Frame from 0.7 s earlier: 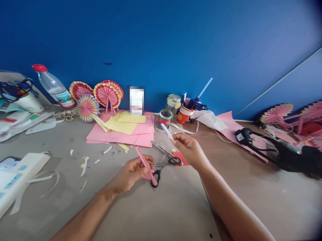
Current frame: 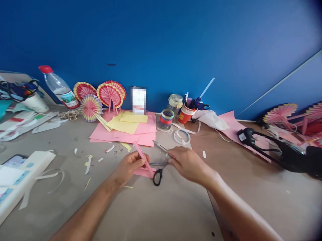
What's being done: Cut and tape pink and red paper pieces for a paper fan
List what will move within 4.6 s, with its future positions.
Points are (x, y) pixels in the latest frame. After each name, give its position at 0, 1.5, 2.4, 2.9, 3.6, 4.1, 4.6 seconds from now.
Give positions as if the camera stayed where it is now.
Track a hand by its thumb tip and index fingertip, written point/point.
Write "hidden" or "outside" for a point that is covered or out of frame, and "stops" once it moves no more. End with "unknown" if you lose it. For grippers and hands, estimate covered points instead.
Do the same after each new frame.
narrow folded pink paper strip: (143, 158) (138, 153) (132, 146) (129, 145) stops
black-handled scissors: (165, 164) (174, 161) (147, 159) stops
left hand: (147, 158)/(148, 160) (142, 152)/(143, 155) (134, 145)/(133, 148) stops
right hand: (171, 159)/(168, 156) (173, 167)/(170, 150) (155, 170)/(145, 159) (155, 173)/(146, 162) (154, 173)/(144, 162) (155, 171)/(144, 162) (155, 169)/(145, 162)

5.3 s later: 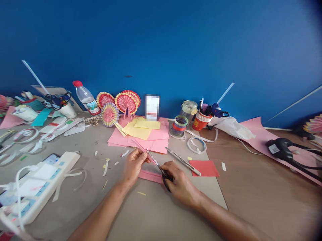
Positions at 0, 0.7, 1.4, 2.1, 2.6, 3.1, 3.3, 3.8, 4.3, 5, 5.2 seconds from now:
narrow folded pink paper strip: (144, 151) (149, 155) (149, 155) (151, 157) (152, 159) stops
left hand: (148, 152)/(147, 156) (153, 156)/(152, 160) (154, 156)/(153, 161) (155, 158)/(153, 162) stops

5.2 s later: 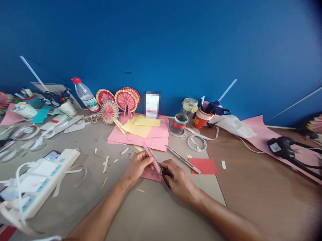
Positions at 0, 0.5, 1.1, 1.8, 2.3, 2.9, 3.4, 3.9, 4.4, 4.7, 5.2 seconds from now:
narrow folded pink paper strip: (152, 157) (152, 157) (154, 159) (154, 158) (152, 156) (156, 160) (155, 163) stops
black-handled scissors: (162, 168) (162, 169) (161, 168) (162, 167) (169, 160) (169, 162) (168, 163) (162, 165) (162, 166) stops
right hand: (168, 177)/(158, 171) (166, 177)/(159, 171) (168, 177)/(159, 171) (167, 176)/(158, 170) (166, 167)/(165, 158) (167, 171)/(166, 161) (173, 173)/(166, 164) (169, 177)/(161, 168) (170, 176)/(160, 168) stops

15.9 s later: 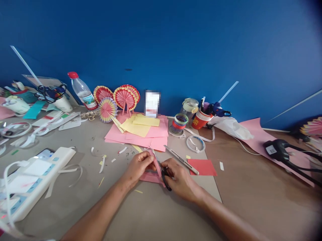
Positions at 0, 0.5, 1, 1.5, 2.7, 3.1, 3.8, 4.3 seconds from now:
narrow folded pink paper strip: (157, 167) (158, 169) (154, 162) (147, 159) (134, 157) stops
wider folded pink paper strip: (151, 177) (151, 177) (151, 177) (151, 177) (160, 183) (160, 171) (143, 150) (139, 149)
black-handled scissors: (162, 169) (163, 169) (175, 153) (184, 149) (177, 150) (174, 151) (165, 166) (160, 172)
left hand: (157, 156)/(155, 162) (157, 156)/(155, 162) (149, 150)/(148, 155) (144, 148)/(142, 149) (156, 177)/(155, 181) (154, 169)/(154, 171) (146, 149)/(141, 154) (144, 148)/(141, 151)
right hand: (169, 177)/(160, 172) (171, 176)/(162, 171) (177, 160)/(173, 153) (188, 152)/(182, 148) (183, 155)/(174, 148) (179, 158)/(172, 150) (167, 175)/(161, 163) (162, 183)/(157, 175)

